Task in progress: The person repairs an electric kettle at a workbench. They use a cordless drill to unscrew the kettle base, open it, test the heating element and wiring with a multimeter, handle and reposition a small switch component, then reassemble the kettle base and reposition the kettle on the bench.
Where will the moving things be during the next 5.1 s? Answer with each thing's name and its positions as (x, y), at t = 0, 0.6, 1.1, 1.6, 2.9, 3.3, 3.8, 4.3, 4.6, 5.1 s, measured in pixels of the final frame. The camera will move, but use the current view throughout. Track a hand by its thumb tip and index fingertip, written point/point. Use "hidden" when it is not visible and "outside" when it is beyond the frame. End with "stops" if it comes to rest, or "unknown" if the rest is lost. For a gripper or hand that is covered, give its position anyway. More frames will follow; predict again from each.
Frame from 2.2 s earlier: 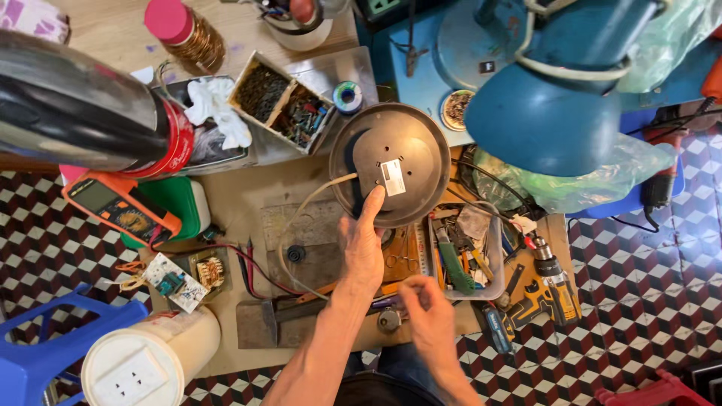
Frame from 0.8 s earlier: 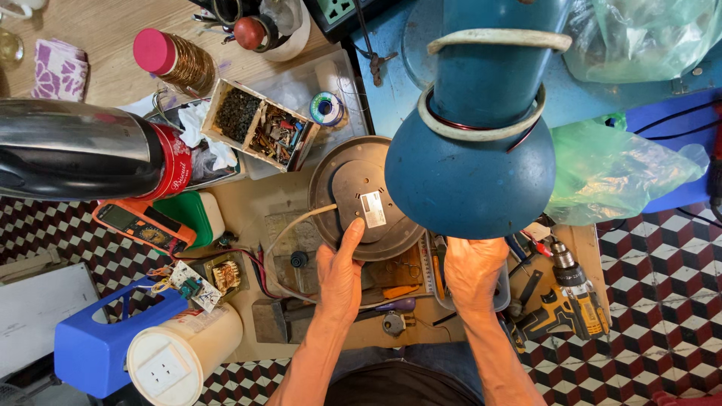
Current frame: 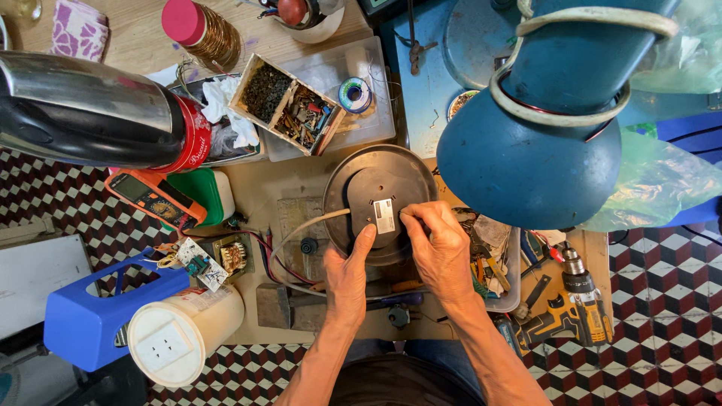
round black kettle base with cord: (380, 204) (358, 214) (355, 217) (328, 228) (330, 255) (361, 255) (365, 251) (365, 247) (363, 247) (365, 241)
yellow and black cordless drill: (574, 314) (574, 314) (574, 314) (574, 314) (561, 317) (582, 332) outside (556, 351) (529, 325) (523, 318)
left hand: (368, 233)/(369, 226) (345, 241)/(347, 230) (342, 244)/(346, 236) (317, 255)/(325, 247) (314, 281)/(322, 265) (344, 282)/(351, 266) (347, 275)/(358, 259) (348, 270)/(355, 261) (345, 272)/(356, 258) (348, 265)/(357, 257)
right hand: (406, 218)/(407, 210) (381, 235)/(383, 216) (376, 241)/(371, 224) (347, 249)/(344, 238) (528, 339)/(531, 338) (563, 339)/(560, 334) outside outside/(472, 392) (435, 401)/(453, 371) (433, 389)/(445, 366)

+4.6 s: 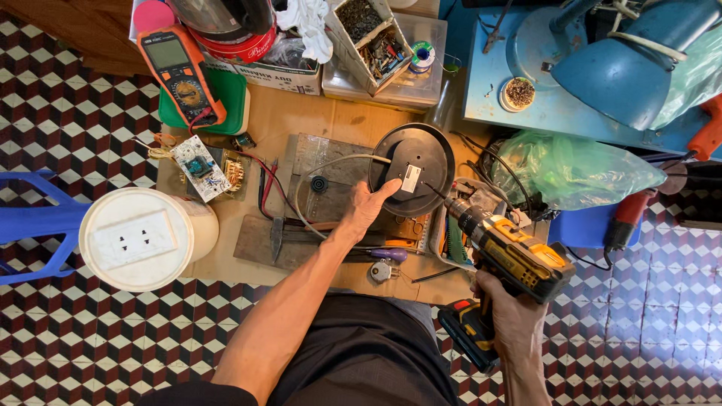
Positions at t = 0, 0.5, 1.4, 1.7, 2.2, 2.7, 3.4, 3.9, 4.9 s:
yellow and black cordless drill: (511, 263) (506, 258) (510, 228) (517, 224) (512, 215) (511, 205) (510, 199) (513, 203) (530, 290)
left hand: (397, 184)/(394, 184) (397, 181)/(393, 183) (400, 180)/(398, 176) (399, 180)/(396, 182) (398, 180)/(388, 185) (399, 181)/(394, 180) (398, 179)/(396, 177) (398, 178)/(391, 176) (365, 190)/(401, 183)
right hand: (482, 274)/(494, 257) (477, 269)/(483, 256) (484, 242)/(489, 232) (488, 239)/(491, 231) (488, 236)/(489, 233) (489, 227)/(492, 217) (488, 224)/(492, 211) (495, 232)/(498, 214) (506, 293)/(515, 274)

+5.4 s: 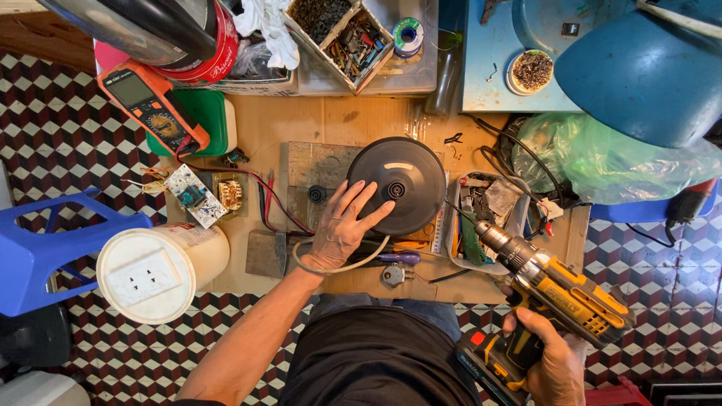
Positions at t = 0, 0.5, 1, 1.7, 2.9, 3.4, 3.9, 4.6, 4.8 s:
round black kettle base with cord: (396, 187) (394, 187) (395, 187) (390, 187) (406, 180) (406, 183) (405, 196) (408, 202) (409, 203)
yellow and black cordless drill: (553, 302) (514, 286) (517, 287) (542, 294) (508, 298) (506, 296) (501, 293) stops
left hand: (354, 214)/(391, 203) (353, 214)/(388, 204) (354, 214)/(389, 203) (363, 216)/(383, 203) (387, 199)/(387, 190) (387, 201)/(386, 192) (387, 210)/(385, 196) (391, 213)/(388, 205) (391, 214)/(389, 204)
right hand: (521, 309)/(534, 282) (482, 296)/(480, 275) (483, 292)/(484, 273) (503, 305)/(507, 296) (470, 313)/(476, 306) (470, 312)/(474, 303) (471, 315)/(476, 300) (470, 313)/(472, 294) (472, 311)/(478, 294)

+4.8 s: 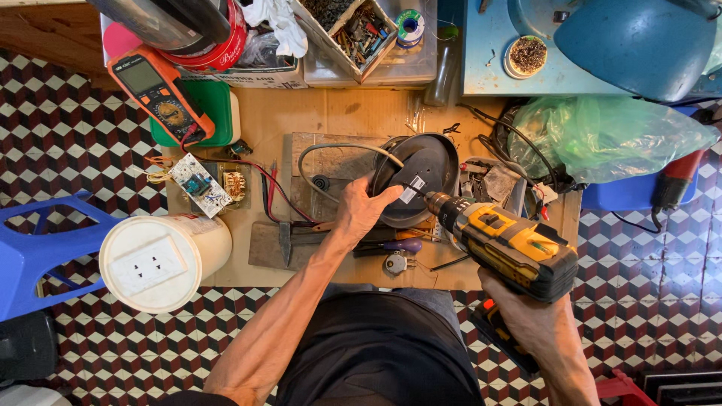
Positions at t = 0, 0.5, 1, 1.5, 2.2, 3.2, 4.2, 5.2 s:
round black kettle base with cord: (415, 180) (415, 185) (415, 184) (415, 185) (414, 186) (399, 179) stops
yellow and black cordless drill: (508, 249) (507, 248) (507, 248) (507, 246) (508, 245) (514, 259) (490, 242) (491, 239)
left hand: (399, 190)/(395, 183) (400, 193)/(396, 190) (399, 192)/(395, 188) (399, 194)/(396, 189) (399, 194)/(394, 190) (381, 185)/(373, 173) stops
right hand: (481, 273)/(485, 258) (483, 276)/(488, 256) (483, 274)/(488, 254) (486, 272)/(491, 256) (484, 271)/(490, 252) (488, 285)/(496, 267) (485, 269)/(497, 268) (487, 266)/(500, 258)

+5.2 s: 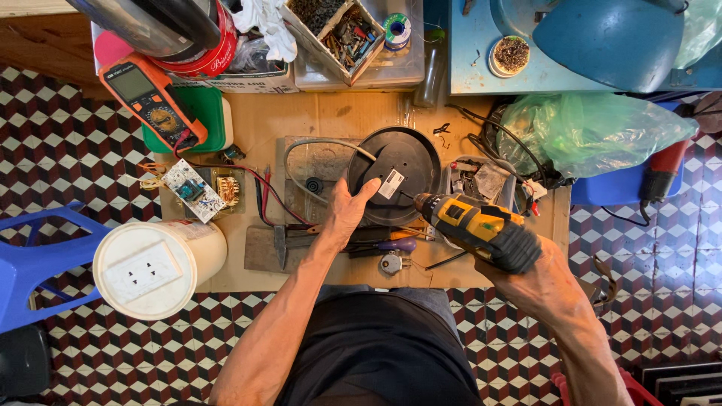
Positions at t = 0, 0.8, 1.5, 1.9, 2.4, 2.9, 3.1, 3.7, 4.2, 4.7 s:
round black kettle base with cord: (394, 176) (399, 179) (398, 179) (399, 180) (373, 175) (409, 160) (404, 152) (398, 153) (389, 170) (403, 196)
yellow and black cordless drill: (481, 231) (503, 218) (497, 182) (493, 196) (702, 295) (563, 274) (557, 268) (549, 271) stops
left hand: (378, 182)/(368, 175) (384, 186)/(375, 174) (384, 187)/(377, 169) (383, 186)/(376, 166) (346, 180)/(349, 169) (385, 192)/(396, 174) (376, 183)/(411, 168) (385, 230)/(386, 191) (344, 171)/(336, 157) (386, 200)/(389, 187)
right hand: (478, 258)/(491, 251) (483, 248)/(494, 226) (487, 207)/(494, 192) (485, 220)/(496, 197) (636, 293)/(669, 267) (563, 261)/(551, 249) (550, 249)/(534, 249) (422, 186)/(422, 184) (425, 191)/(412, 185) (428, 193)/(425, 188)

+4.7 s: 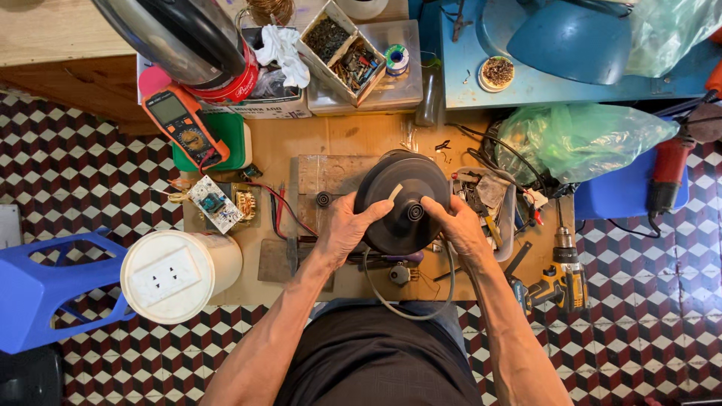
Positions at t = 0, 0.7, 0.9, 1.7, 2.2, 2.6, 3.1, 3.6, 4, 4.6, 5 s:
round black kettle base with cord: (403, 205) outside outside (299, 155) (310, 179) (311, 182) (325, 183) (325, 183) (325, 183) hidden hidden
steel electric kettle with black handle: (178, 37) (178, 37) (178, 37) (178, 37) (178, 37) (178, 37) outside (156, 35) (284, 164) (320, 183) (316, 181)
left hand: (386, 205)/(389, 196) outside outside (278, 158)/(279, 154) (300, 195)/(302, 202) (315, 196)/(300, 185) (218, 20)/(208, 35) (171, 50)/(190, 56) (291, 192)/(284, 186) (322, 220)/(309, 220) (308, 229)/(282, 214)
right hand: (427, 203)/(426, 201) (420, 265)/(418, 258) (456, 258)/(448, 255) (472, 243)/(463, 238) (463, 202)/(456, 207) (495, 188)/(493, 185) (456, 155)/(459, 146) (450, 181)/(446, 174) (449, 187)/(443, 181) (444, 191)/(438, 186) (466, 172)/(454, 167)

